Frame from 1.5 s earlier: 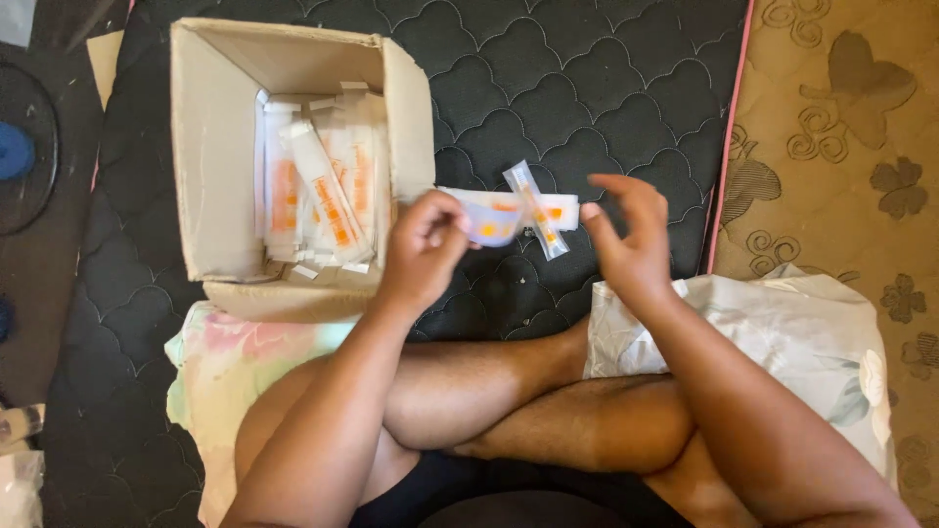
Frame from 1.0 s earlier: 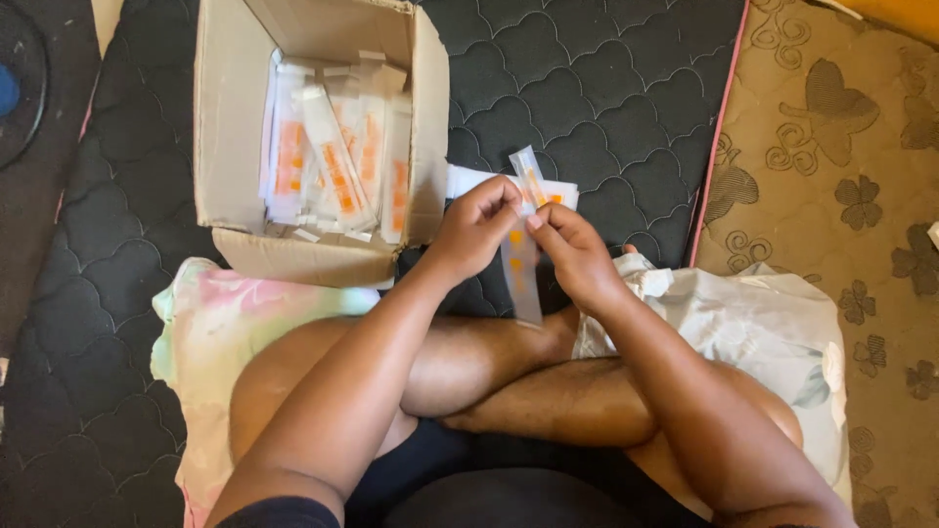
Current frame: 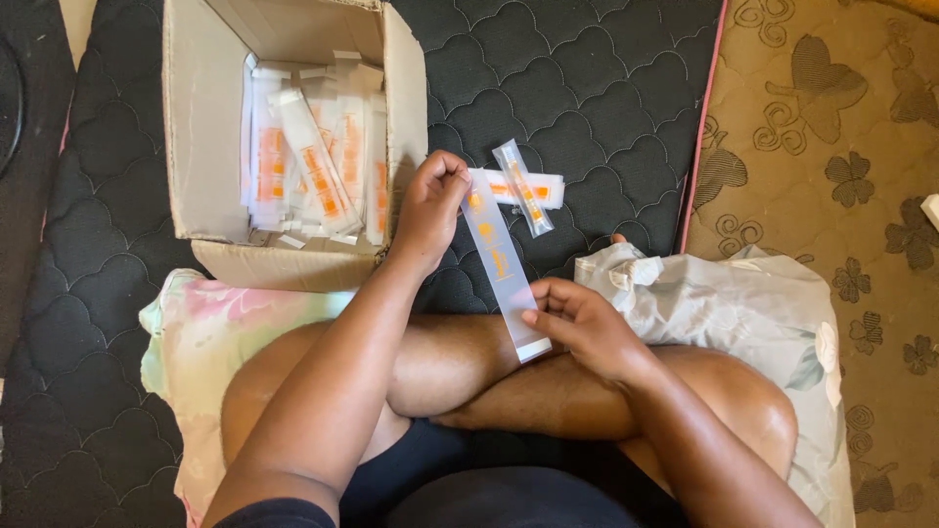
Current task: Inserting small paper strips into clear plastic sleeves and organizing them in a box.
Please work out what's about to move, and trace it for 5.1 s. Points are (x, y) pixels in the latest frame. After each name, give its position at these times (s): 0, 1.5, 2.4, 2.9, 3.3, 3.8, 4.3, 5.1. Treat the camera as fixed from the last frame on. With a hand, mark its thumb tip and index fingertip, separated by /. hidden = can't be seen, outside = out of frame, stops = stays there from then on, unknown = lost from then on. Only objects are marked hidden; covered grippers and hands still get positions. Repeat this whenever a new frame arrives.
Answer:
clear plastic sleeve with orange print: (503, 265) (538, 199) (553, 184) (562, 179) (560, 181) (546, 165) (492, 174) (537, 188)
left hand: (468, 175)/(465, 180) (516, 232)/(510, 211) (507, 240)/(507, 211) (497, 240)/(499, 212) (491, 236)/(496, 211) (469, 197)/(473, 190) (460, 181)/(466, 177) (491, 208)/(489, 179)
right hand: (518, 314)/(512, 302) (526, 233)/(518, 222) (570, 199)/(560, 193) (617, 154)/(608, 154) (629, 142)/(625, 139) (630, 147)/(628, 144) (560, 203)/(565, 177) (518, 202)/(521, 216)

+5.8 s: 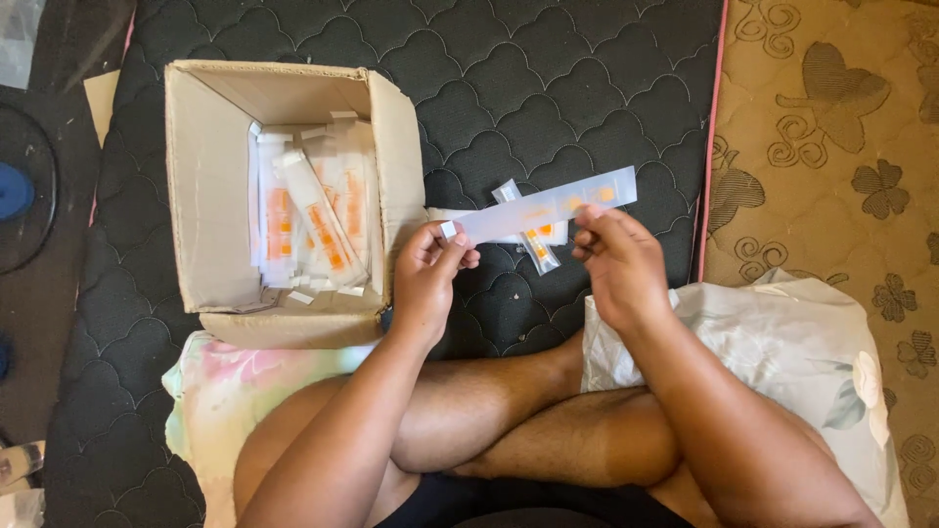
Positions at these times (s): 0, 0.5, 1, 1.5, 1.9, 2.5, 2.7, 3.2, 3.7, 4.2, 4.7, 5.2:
clear plastic sleeve with orange print: (541, 208) (526, 214) (506, 277) (487, 268) (454, 262) (474, 248) (508, 232) (552, 229) (542, 197) (537, 191) (503, 293) (499, 284)
left hand: (463, 237)/(464, 233) (452, 232)/(453, 229) (501, 247)/(503, 253) (479, 234)/(477, 245) (425, 202)/(433, 217) (434, 206)/(440, 178) (451, 212)/(468, 203) (502, 246)/(504, 252) (450, 224)/(450, 232) (442, 218)/(448, 221) (469, 244)/(472, 259) (489, 239)/(494, 257)
right hand: (590, 215)/(589, 216) (624, 201)/(619, 198) (502, 262)/(504, 265) (504, 264)/(499, 271) (474, 321)/(476, 321) (473, 340)/(475, 341) (489, 282)/(493, 291) (511, 242)/(511, 266) (584, 201)/(568, 210) (610, 191)/(592, 199) (517, 242)/(513, 229) (507, 249)/(512, 274)

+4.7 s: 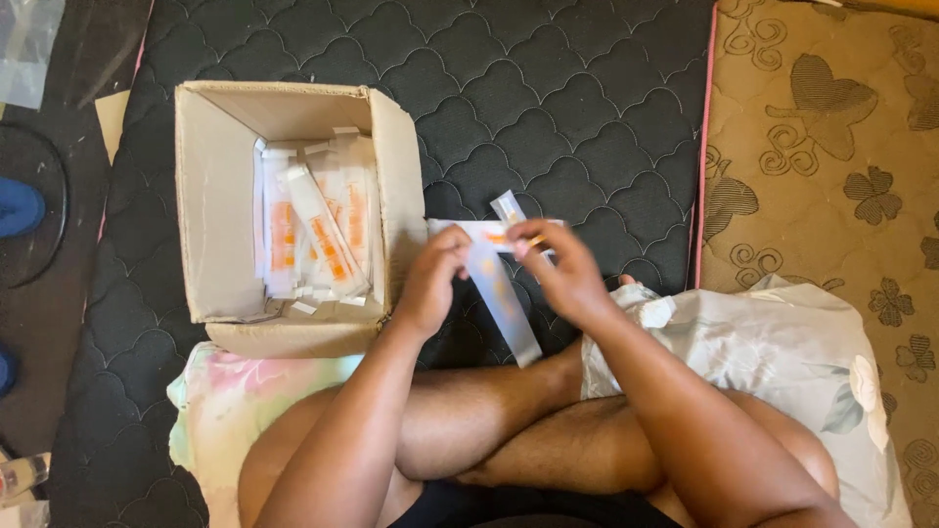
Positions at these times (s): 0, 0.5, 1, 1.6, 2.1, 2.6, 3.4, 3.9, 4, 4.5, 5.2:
clear plastic sleeve with orange print: (499, 298) (495, 289) (461, 294) (461, 300) (498, 257) (532, 228) (530, 208) (531, 207) (531, 204) (531, 242) (542, 216)
left hand: (465, 250)/(468, 264) (485, 245)/(490, 262) (421, 219)/(433, 231) (418, 215)/(428, 232) (437, 217)/(475, 212) (488, 250)/(490, 227) (461, 235)/(464, 215) (454, 228)/(461, 217) (456, 226)/(463, 219) (483, 263)/(501, 235) (465, 233)/(465, 229)
right hand: (512, 248)/(508, 235) (502, 255)/(507, 279) (466, 342)/(473, 339) (470, 367)/(476, 362) (470, 293)/(478, 297) (520, 239)/(521, 259) (617, 191)/(600, 201) (618, 191)/(601, 199) (618, 192)/(601, 198) (506, 253)/(502, 255) (535, 229)/(540, 228)

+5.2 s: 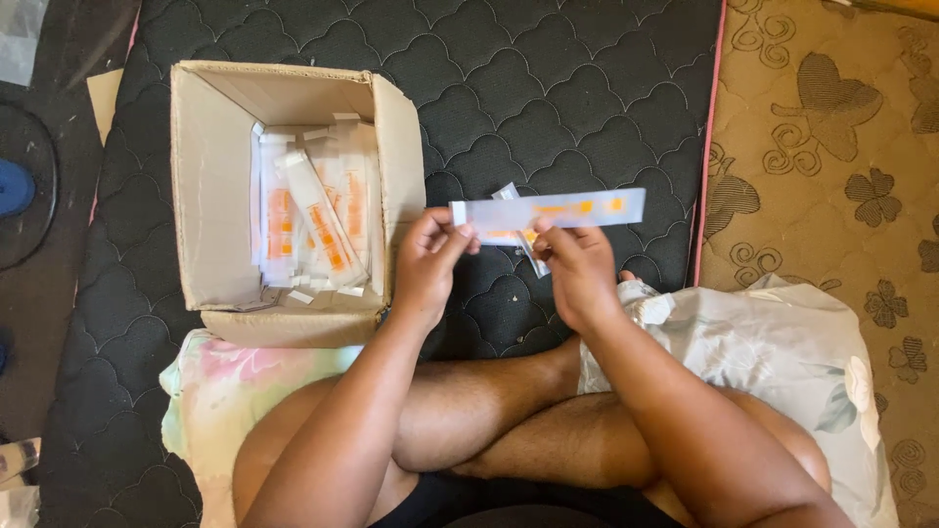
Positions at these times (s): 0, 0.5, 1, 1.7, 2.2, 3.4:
clear plastic sleeve with orange print: (547, 211) (520, 196) (499, 227) (494, 263) (455, 273) (569, 229)
left hand: (469, 227)/(468, 222) (440, 216)/(439, 214) (445, 219)/(449, 217) (487, 238)/(488, 246) (427, 207)/(434, 220) (502, 244)/(501, 250)
right hand: (539, 225)/(544, 223) (606, 199)/(609, 192) (569, 217)/(585, 193) (502, 252)/(502, 260) (469, 307)/(472, 311) (517, 246)/(519, 273)

